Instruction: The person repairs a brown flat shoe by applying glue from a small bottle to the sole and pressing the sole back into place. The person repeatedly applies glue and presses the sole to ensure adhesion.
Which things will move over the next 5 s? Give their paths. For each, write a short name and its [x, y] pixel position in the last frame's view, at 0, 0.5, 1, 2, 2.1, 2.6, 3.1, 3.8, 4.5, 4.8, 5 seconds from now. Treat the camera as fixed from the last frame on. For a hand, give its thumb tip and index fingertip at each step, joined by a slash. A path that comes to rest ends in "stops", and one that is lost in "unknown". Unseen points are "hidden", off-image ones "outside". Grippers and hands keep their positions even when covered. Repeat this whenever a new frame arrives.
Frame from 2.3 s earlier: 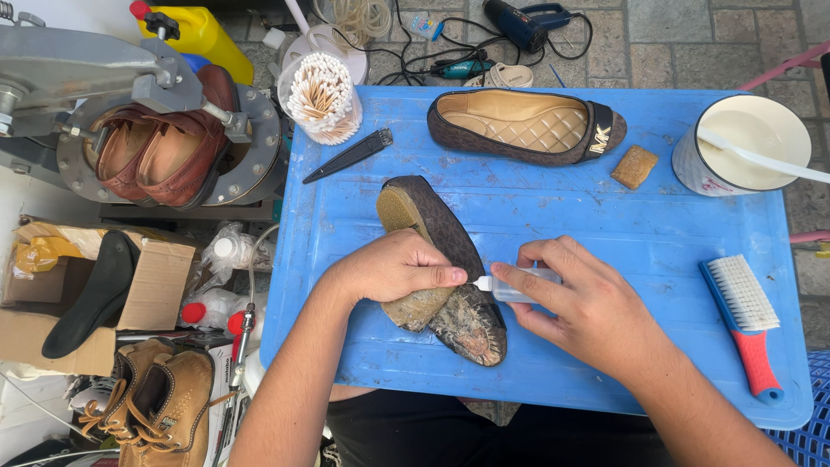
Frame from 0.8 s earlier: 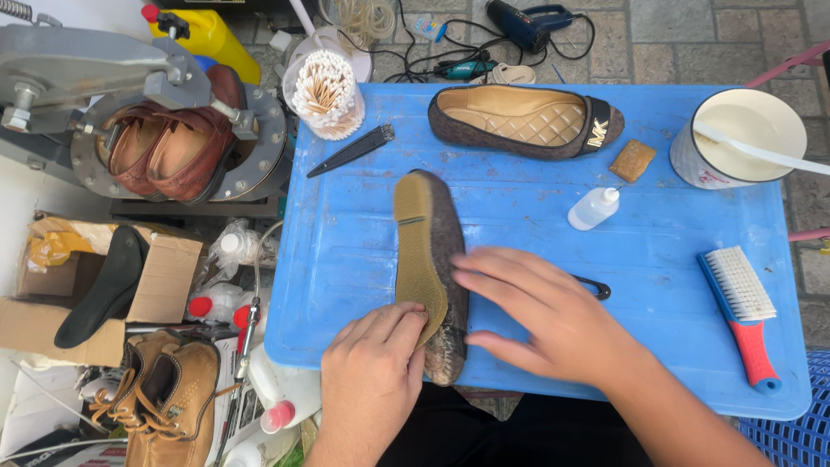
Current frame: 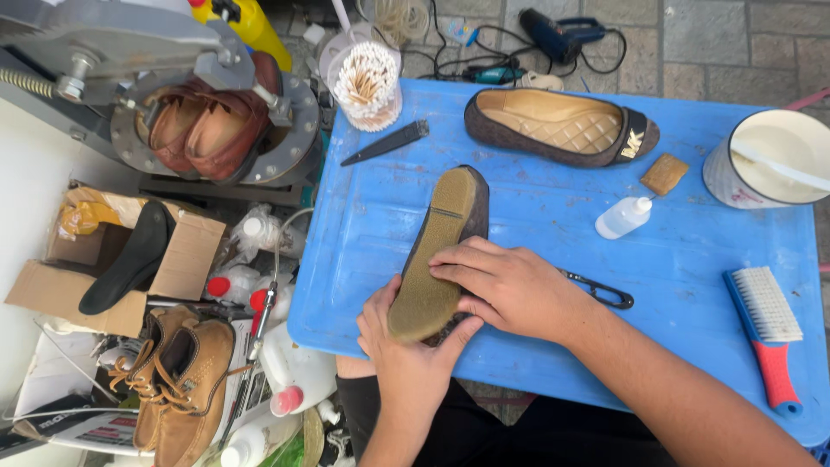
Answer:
brown flat shoe with loose tan sole: [441, 256] [451, 240] [452, 241] [448, 237] [449, 238] [446, 248] [477, 239] [503, 238] [513, 241] stops
small clear glue bottle: [622, 218] [622, 218] [622, 218] [622, 218] [622, 218] [622, 218] [622, 218] [622, 218] [622, 218] [636, 212] [608, 272]
left hand: [479, 323]/[396, 281] [481, 308]/[405, 270] [483, 308]/[412, 279] [477, 306]/[415, 270] [477, 305]/[413, 270] [458, 305]/[405, 267] [474, 284]/[457, 255] [499, 247]/[494, 243] [529, 261]/[498, 262] stops
right hand: [464, 312]/[439, 273] [453, 279]/[448, 265] [449, 262]/[462, 260] [441, 263]/[449, 256] [439, 264]/[447, 253] [446, 278]/[448, 271] [476, 322]/[514, 232] [529, 300]/[515, 231] [613, 244]/[695, 200] [613, 219]/[636, 189] [587, 299]/[617, 246]

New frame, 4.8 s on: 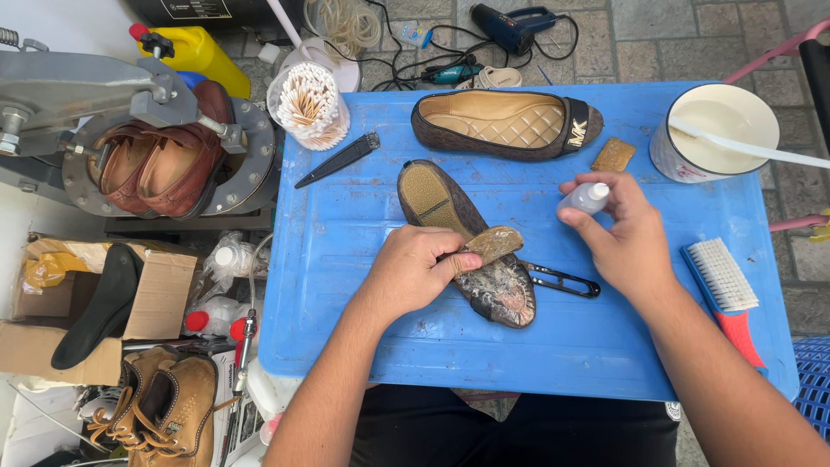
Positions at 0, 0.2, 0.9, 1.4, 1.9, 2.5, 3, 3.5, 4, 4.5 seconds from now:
small clear glue bottle: [584, 201] [557, 266] [510, 277] [510, 277] [513, 270] [519, 274] [515, 274] [519, 271] [541, 266] [517, 274]
right hand: [562, 211]/[581, 178] [539, 294]/[562, 239] [503, 300]/[501, 258] [509, 293]/[502, 257] [510, 293]/[503, 256] [513, 295]/[508, 259] [510, 296]/[500, 256] [512, 292]/[507, 256] [526, 286]/[522, 247] [506, 295]/[500, 259]

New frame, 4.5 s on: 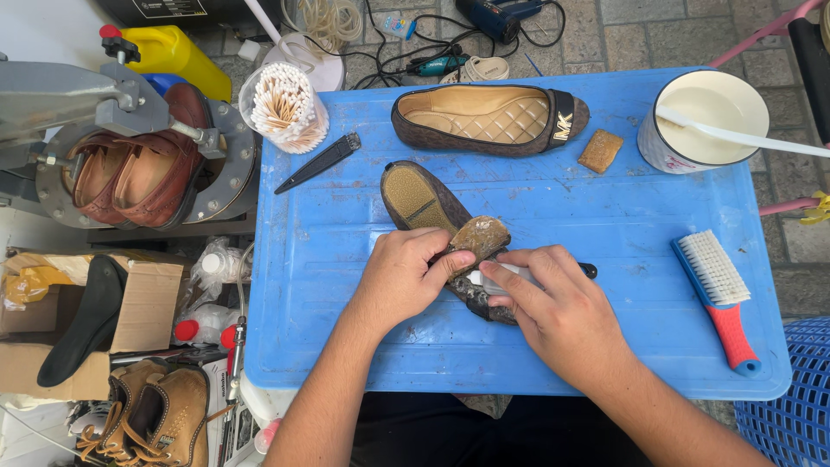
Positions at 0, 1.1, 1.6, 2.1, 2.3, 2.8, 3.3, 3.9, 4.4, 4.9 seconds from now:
brown flat shoe with loose tan sole: [453, 241] [452, 242] [457, 235] [448, 240] [441, 239] [429, 258] [442, 254] stops
small clear glue bottle: [503, 279] [505, 279] [540, 274] [576, 213] [568, 211] stops
left hand: [474, 258]/[439, 263] [473, 261]/[438, 266] [480, 276]/[455, 261] [459, 302]/[381, 244] [465, 303]/[386, 248] [472, 295]/[453, 268] [469, 286]/[463, 274] [466, 286]/[457, 273] [464, 286]/[453, 273] [457, 282]/[450, 268]
right hand: [494, 300]/[486, 264] [498, 298]/[491, 263] [526, 294]/[529, 258] [565, 227]/[592, 172] [577, 239]/[643, 163] [477, 312]/[456, 285] [483, 264]/[477, 257] [475, 242]/[470, 241] [468, 231]/[465, 229] [491, 279]/[477, 258]

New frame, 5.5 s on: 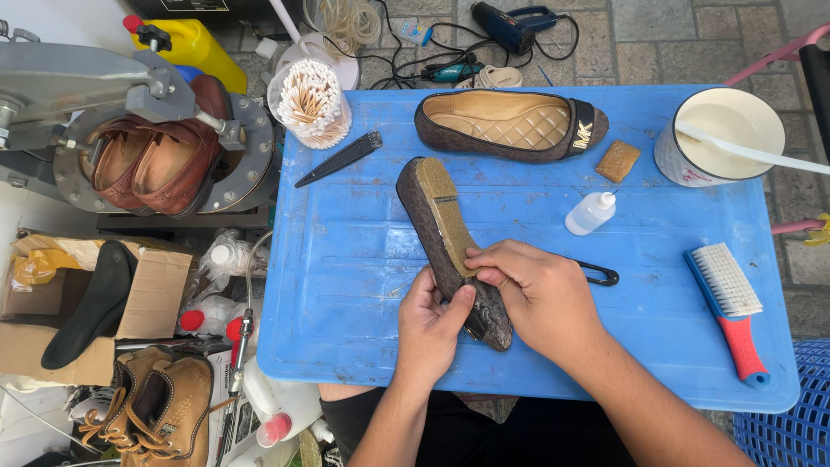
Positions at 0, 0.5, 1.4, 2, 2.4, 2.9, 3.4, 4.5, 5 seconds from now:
brown flat shoe with loose tan sole: [453, 253] [452, 252] [456, 248] [454, 251] [451, 250] [455, 249] [456, 249] [435, 256] [431, 262]
left hand: [469, 288]/[463, 264] [471, 289]/[466, 263] [478, 292]/[439, 261] [458, 286]/[453, 275] [467, 280]/[458, 277] [448, 261]/[443, 249] [412, 208]/[415, 214] [461, 286]/[439, 280] [443, 266]/[445, 260]
right hand: [484, 271]/[473, 259] [482, 253]/[474, 252] [492, 269]/[485, 255] [478, 282]/[480, 265] [482, 275]/[480, 263] [483, 269]/[478, 258] [480, 279]/[477, 262] [466, 305]/[469, 253] [484, 297]/[479, 256]

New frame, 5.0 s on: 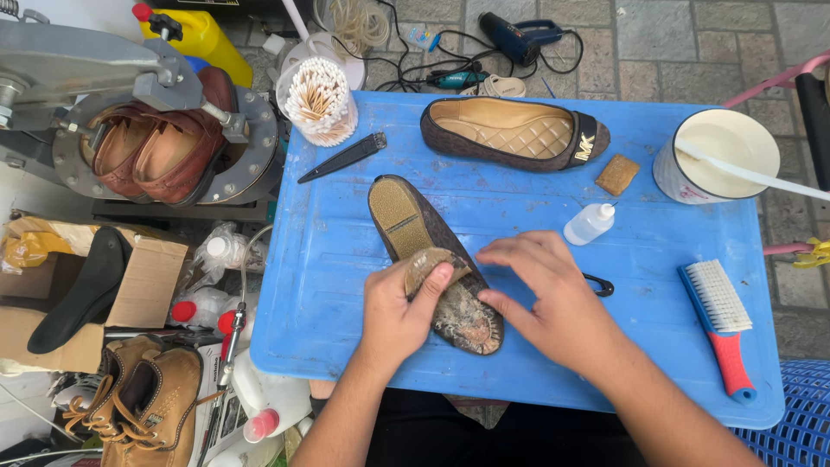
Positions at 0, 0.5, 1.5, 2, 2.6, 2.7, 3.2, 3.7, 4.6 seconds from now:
brown flat shoe with loose tan sole: [434, 263] [430, 262] [417, 264] stops
small clear glue bottle: [589, 224] [589, 224] [589, 224] [589, 224] [589, 224] [589, 224] [542, 251] [484, 265] [582, 210]
left hand: [446, 268]/[447, 262] [450, 284]/[449, 266] [445, 307]/[423, 286] [423, 279]/[421, 277] [430, 274]/[430, 272] [431, 272]/[431, 271] [429, 273]/[431, 271] [431, 273]/[432, 272] [440, 287]/[424, 278]
right hand: [485, 300]/[482, 259] [458, 279]/[459, 268] [450, 313]/[451, 271] [450, 315]/[448, 275] [488, 311]/[488, 282] [543, 268]/[597, 250] [533, 272]/[533, 231] [487, 288]/[467, 243] [568, 227]/[596, 196]

